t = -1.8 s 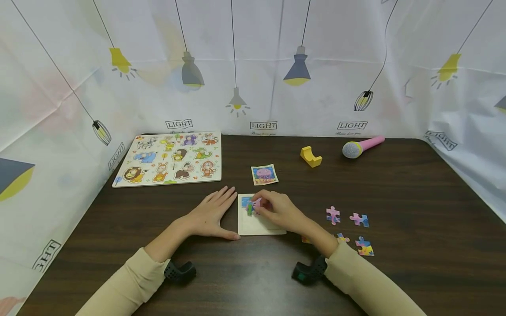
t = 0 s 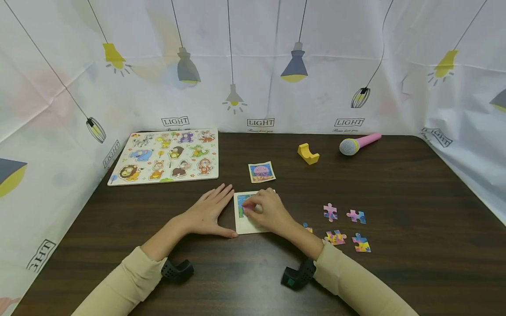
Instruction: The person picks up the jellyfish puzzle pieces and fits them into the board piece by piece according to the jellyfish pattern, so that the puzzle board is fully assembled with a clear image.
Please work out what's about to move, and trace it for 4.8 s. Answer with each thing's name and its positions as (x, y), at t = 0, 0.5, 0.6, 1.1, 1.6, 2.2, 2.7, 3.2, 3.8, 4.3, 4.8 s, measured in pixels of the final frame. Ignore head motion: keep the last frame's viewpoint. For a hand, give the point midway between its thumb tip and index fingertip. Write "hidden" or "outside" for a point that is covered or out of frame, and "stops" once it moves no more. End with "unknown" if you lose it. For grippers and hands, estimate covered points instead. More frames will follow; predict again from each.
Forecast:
right hand: (252, 208) (254, 208) (254, 208) (256, 207) (268, 202) (297, 196) (316, 196) (329, 204) (333, 208) stops

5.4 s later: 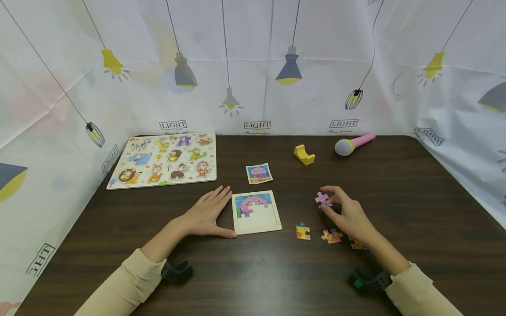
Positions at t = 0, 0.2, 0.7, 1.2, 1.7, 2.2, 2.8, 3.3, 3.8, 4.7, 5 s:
pink and purple puzzle piece: (323, 200) (319, 201) (300, 202) (285, 201) (272, 200) (259, 202) (253, 208) stops
right hand: (328, 196) (323, 198) (307, 196) (293, 196) (282, 196) (272, 201) (266, 207) (266, 208) (267, 208) (279, 203) (292, 201)

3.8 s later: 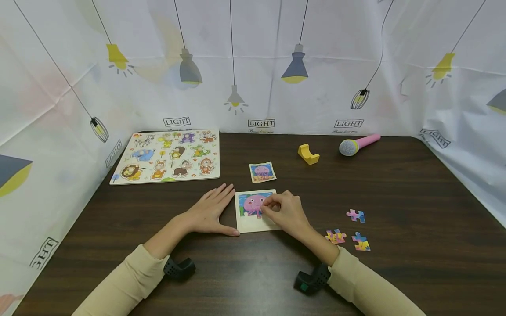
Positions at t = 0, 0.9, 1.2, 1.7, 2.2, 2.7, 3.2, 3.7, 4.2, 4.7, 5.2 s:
pink and blue puzzle piece: (357, 216) (357, 216) (357, 216) (357, 216) (357, 216) (357, 216) (356, 213) (356, 211) (340, 208) (316, 204) (291, 202)
right hand: (270, 207) (283, 202) (296, 201) (321, 196) (348, 196) (354, 209) (356, 212) (356, 207) (343, 200) (322, 197) (299, 197)

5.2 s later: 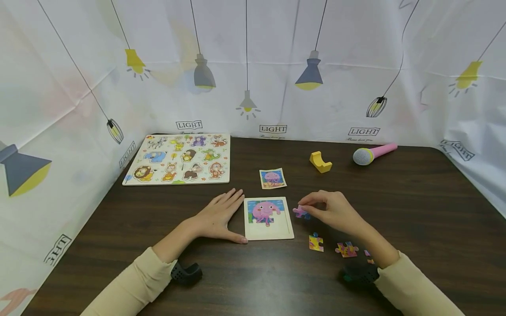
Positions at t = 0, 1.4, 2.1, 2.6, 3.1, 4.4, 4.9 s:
pink and blue puzzle piece: (302, 212) (278, 215) stops
right hand: (310, 206) (283, 210) (282, 212) (282, 214) (286, 215) (324, 237) (324, 240)

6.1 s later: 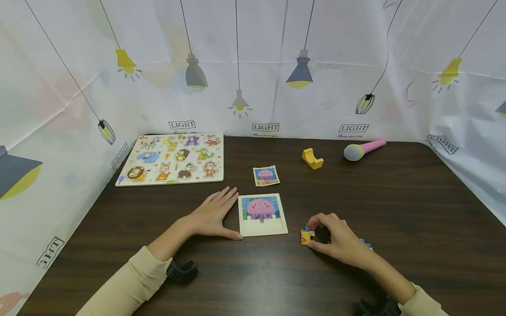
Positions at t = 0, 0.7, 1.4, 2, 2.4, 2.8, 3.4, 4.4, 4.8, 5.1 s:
yellow puzzle piece with blue tab: (307, 236) (292, 230) (263, 223) (249, 222) stops
right hand: (315, 233) (301, 223) (273, 214) (259, 214) (258, 215) (259, 215) (259, 219) (258, 223) stops

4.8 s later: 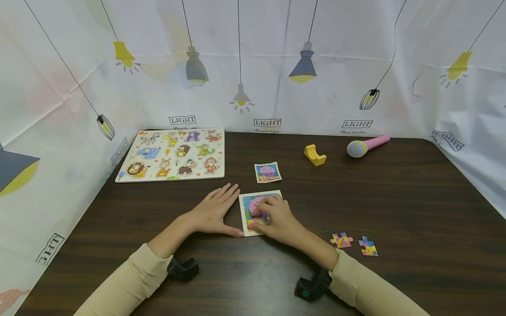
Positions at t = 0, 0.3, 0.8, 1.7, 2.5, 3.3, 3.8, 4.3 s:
pink and yellow puzzle piece: (342, 241) (342, 241) (342, 241) (342, 241) (342, 241) (343, 239) (339, 235) (317, 230)
right hand: (260, 222) (260, 221) (260, 218) (295, 209) (335, 230) (343, 240) (340, 231) (323, 223)

